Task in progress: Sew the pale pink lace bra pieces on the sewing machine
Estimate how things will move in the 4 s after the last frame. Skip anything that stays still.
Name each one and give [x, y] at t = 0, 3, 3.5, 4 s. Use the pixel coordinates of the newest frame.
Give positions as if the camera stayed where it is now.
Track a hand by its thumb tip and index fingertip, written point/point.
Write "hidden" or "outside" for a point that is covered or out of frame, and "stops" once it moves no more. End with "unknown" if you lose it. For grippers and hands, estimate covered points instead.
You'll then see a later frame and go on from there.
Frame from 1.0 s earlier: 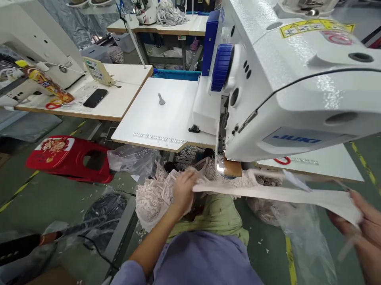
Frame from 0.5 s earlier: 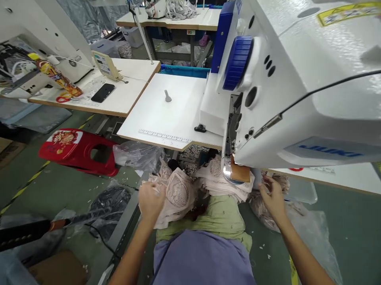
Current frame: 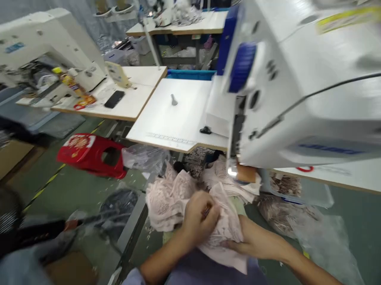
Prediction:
pale pink lace bra piece: [221, 226] [226, 215] [244, 196] [256, 189]
left hand: [221, 210]/[216, 217] [239, 175]/[242, 174] [232, 178]/[237, 178] [242, 180]/[246, 180]

